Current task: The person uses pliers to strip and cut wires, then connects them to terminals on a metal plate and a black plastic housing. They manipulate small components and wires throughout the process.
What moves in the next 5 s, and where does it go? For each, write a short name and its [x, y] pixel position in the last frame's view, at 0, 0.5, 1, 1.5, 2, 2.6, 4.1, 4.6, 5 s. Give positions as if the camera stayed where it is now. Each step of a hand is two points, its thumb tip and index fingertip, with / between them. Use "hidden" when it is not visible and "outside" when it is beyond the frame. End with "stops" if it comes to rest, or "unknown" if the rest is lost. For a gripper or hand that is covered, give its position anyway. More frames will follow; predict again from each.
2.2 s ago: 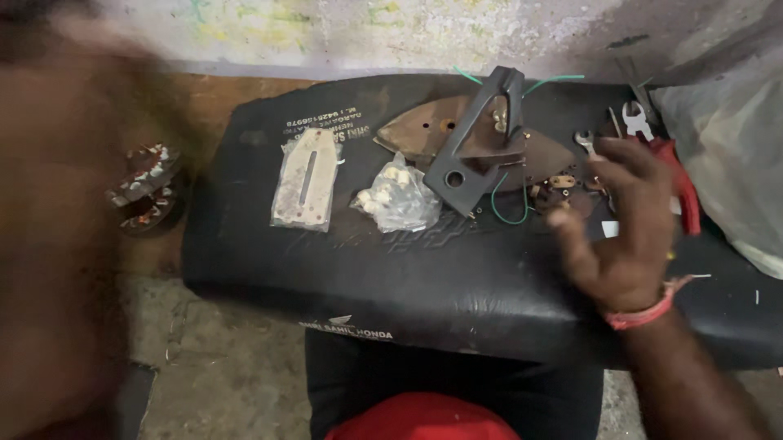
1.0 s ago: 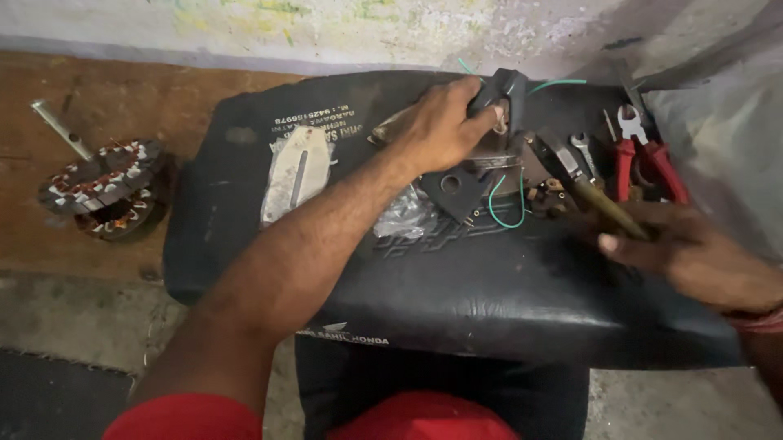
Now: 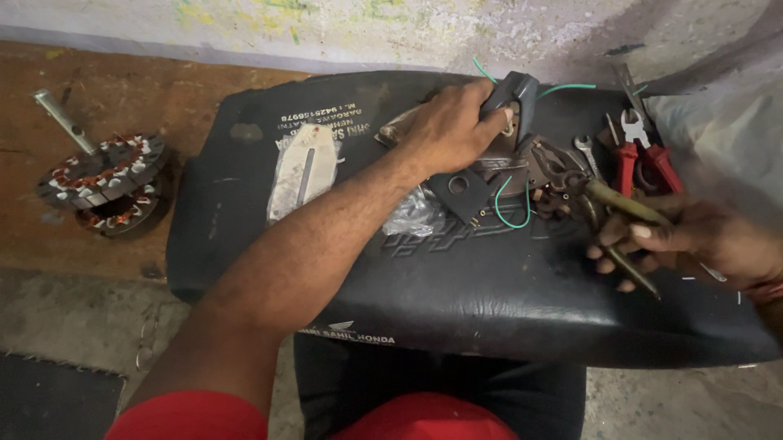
olive-handled combination pliers: [593, 198] [588, 192] [654, 176] [648, 163] [644, 155] [687, 182] stops
left hand: [509, 111]/[487, 116] [508, 110]/[487, 106] [506, 111]/[482, 114] [502, 103]/[485, 115] [501, 94]/[480, 108] [504, 100]/[481, 108] [506, 98]/[485, 109] stops
right hand: [635, 229]/[608, 238] [608, 243]/[608, 220] [631, 216]/[662, 201] [655, 217]/[675, 196] [637, 173]/[657, 184] [557, 115]/[571, 135] [551, 130]/[559, 127] [548, 123]/[552, 139] [555, 144]/[555, 135]

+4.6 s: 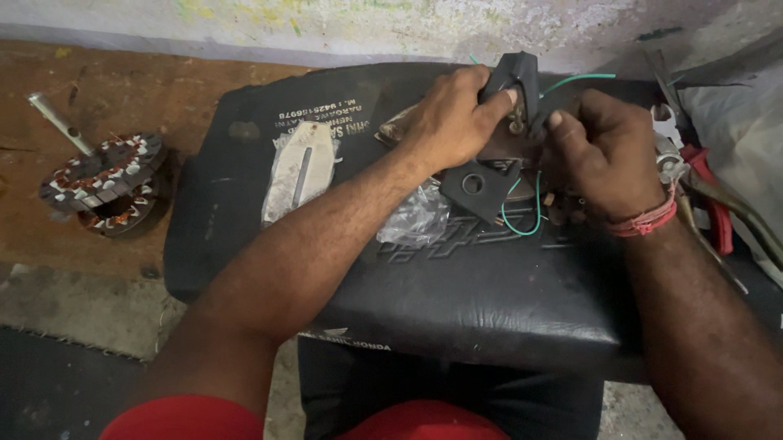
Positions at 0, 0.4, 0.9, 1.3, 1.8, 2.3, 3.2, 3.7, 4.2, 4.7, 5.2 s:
black plastic iron handle: [504, 130] [502, 126] [470, 108] [494, 89] [557, 114] [675, 46] [620, 66] [631, 52] [603, 59] stops
left hand: [513, 91]/[491, 102] [513, 88]/[486, 102] [480, 51]/[492, 36] [492, 61]/[499, 29] [513, 106]/[517, 69] [517, 128]/[492, 95] [531, 109]/[527, 108] [530, 114]/[550, 79] [531, 121]/[538, 110] [544, 108]/[549, 93] [542, 110]/[540, 117]
right hand: [555, 120]/[559, 136] [562, 143]/[562, 132] [555, 217]/[551, 201] [573, 155]/[554, 140] [603, 165]/[564, 119] [713, 77]/[689, 59] [632, 79]/[626, 59] [635, 81]/[643, 49] [615, 94]/[641, 51] [617, 78]/[625, 53] [610, 78]/[615, 62]

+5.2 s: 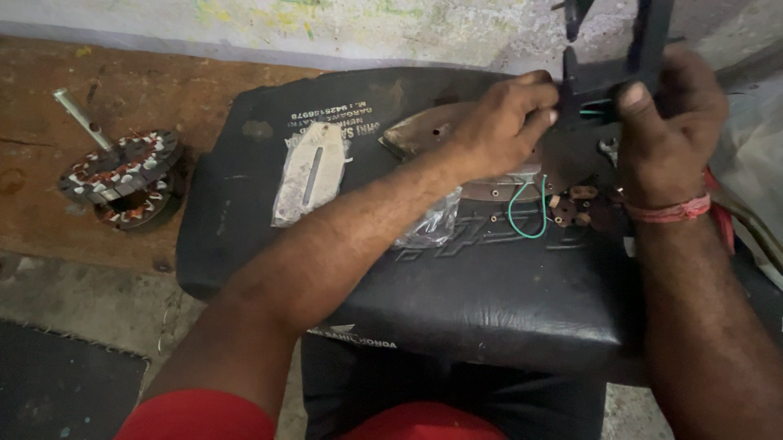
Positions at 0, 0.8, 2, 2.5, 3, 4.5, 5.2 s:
black plastic iron handle: [615, 64] [598, 75] [580, 79] [571, 77] [564, 73] [553, 63] [546, 67]
left hand: [554, 115]/[551, 122] [546, 127]/[553, 125] [538, 127]/[552, 123] [526, 113]/[532, 108] [534, 96]/[508, 62] [544, 97]/[539, 66] [534, 98]/[534, 82]
right hand: [624, 85]/[628, 70] [633, 93]/[624, 63] [612, 101]/[610, 72] [595, 95]/[607, 73] [606, 91]/[625, 85] [572, 126]/[578, 88] [624, 114]/[613, 87]

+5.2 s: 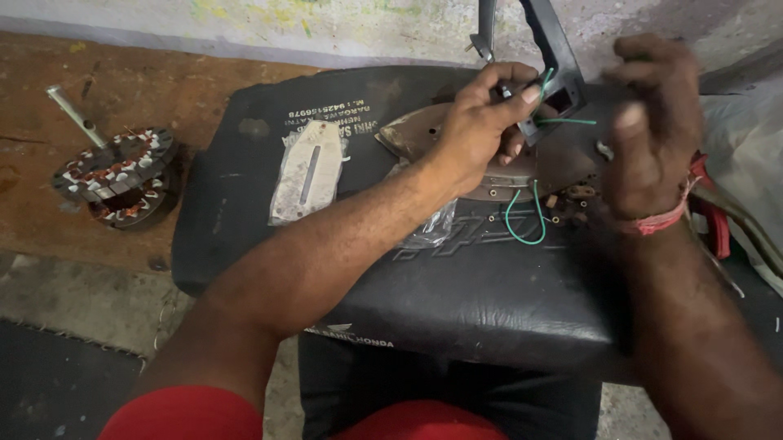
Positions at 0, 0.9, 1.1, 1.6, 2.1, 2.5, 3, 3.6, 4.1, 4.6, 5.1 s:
black plastic iron handle: [544, 64] [539, 73] [532, 74] [501, 108] [499, 107] [500, 109] [504, 104] [497, 105] [492, 107] [509, 121] [501, 71]
metal iron cover with green leads: [440, 139] [440, 139] [440, 139] [440, 139] [440, 139] [440, 139] [440, 139] [440, 139] [465, 156] [481, 164] [492, 132]
left hand: [532, 95]/[533, 79] [519, 90]/[505, 77] [521, 101]/[507, 114] [466, 31]/[440, 26] [470, 123]/[481, 77] [468, 119]/[487, 73] [479, 109]/[488, 69] [466, 110]/[475, 71] [453, 110]/[471, 75] [516, 131]/[520, 80] [485, 85]/[498, 30]
right hand: [624, 112]/[613, 84] [570, 111]/[573, 79] [568, 113]/[576, 82] [553, 120]/[568, 86] [539, 121]/[563, 93] [541, 131]/[564, 99] [553, 120]/[580, 92] [554, 132]/[566, 95] [521, 188]/[533, 87] [510, 206]/[520, 97] [517, 171]/[591, 42]

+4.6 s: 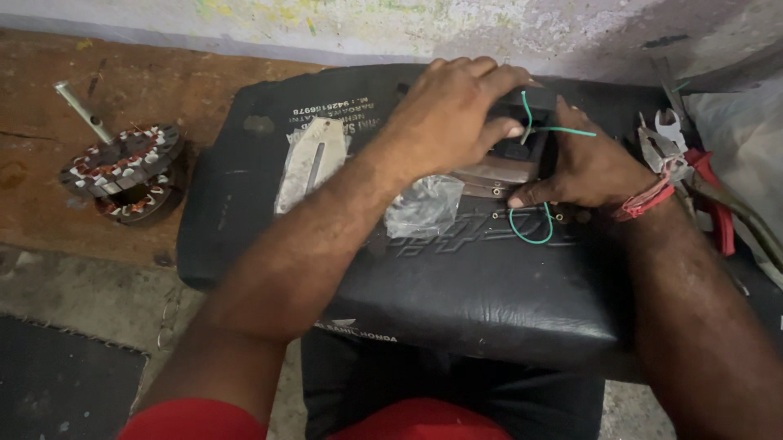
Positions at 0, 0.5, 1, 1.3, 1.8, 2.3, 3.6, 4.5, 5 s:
black plastic iron handle: [511, 120] [503, 70] [499, 69] [497, 67] [499, 76] [542, 54] [572, 31] hidden hidden
metal iron cover with green leads: [483, 164] [499, 129] [531, 109] [530, 110] [544, 102] [566, 107] [590, 93] [547, 79] [543, 79]
left hand: [519, 131]/[522, 80] [487, 84]/[500, 29] [477, 97]/[491, 46] [480, 96]/[491, 39] [484, 111]/[500, 50] [527, 94]/[519, 25] [576, 167]/[509, 0] [501, 66]/[530, 63] [488, 55]/[529, 67]
right hand: [512, 205]/[522, 97] [519, 170]/[593, 41] [535, 191]/[627, 10] [549, 178]/[592, 36] [512, 176]/[596, 38] [600, 147]/[620, 14] [643, 92]/[610, 22] [574, 113]/[658, 13] [580, 115]/[662, 11]

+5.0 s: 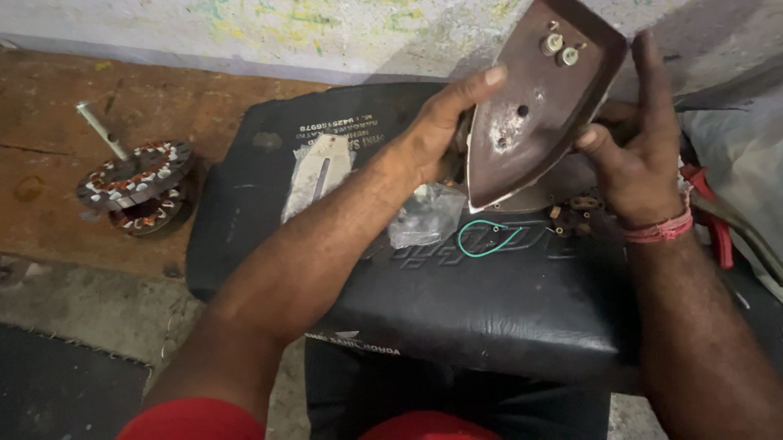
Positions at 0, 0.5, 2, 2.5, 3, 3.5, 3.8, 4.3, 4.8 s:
metal iron cover with green leads: [538, 104] [513, 93] [479, 81] [502, 123] [494, 94] [492, 92] [493, 96] [498, 97] [505, 107]
loop of green wire: [486, 238] [486, 238] [608, 148] [616, 173] stops
clear plastic bag of white parts: [426, 216] [426, 216] [426, 216] [416, 225] [421, 209] [421, 211] [413, 208] [408, 207] [405, 206]
left hand: [487, 80]/[526, 89] [457, 65]/[511, 66] [420, 54]/[485, 44] [467, 99]/[495, 100] [448, 69]/[480, 72] [444, 68]/[477, 61] [446, 70]/[477, 56] [452, 69]/[485, 68] [460, 82]/[495, 77]
right hand: [575, 136]/[649, 40] [568, 186]/[566, 173] [617, 178]/[625, 181] [457, 276]/[453, 254] [449, 230]/[454, 203] [435, 240]/[409, 218] [410, 227]/[391, 211] [416, 235]/[412, 226] [425, 227]/[422, 222]

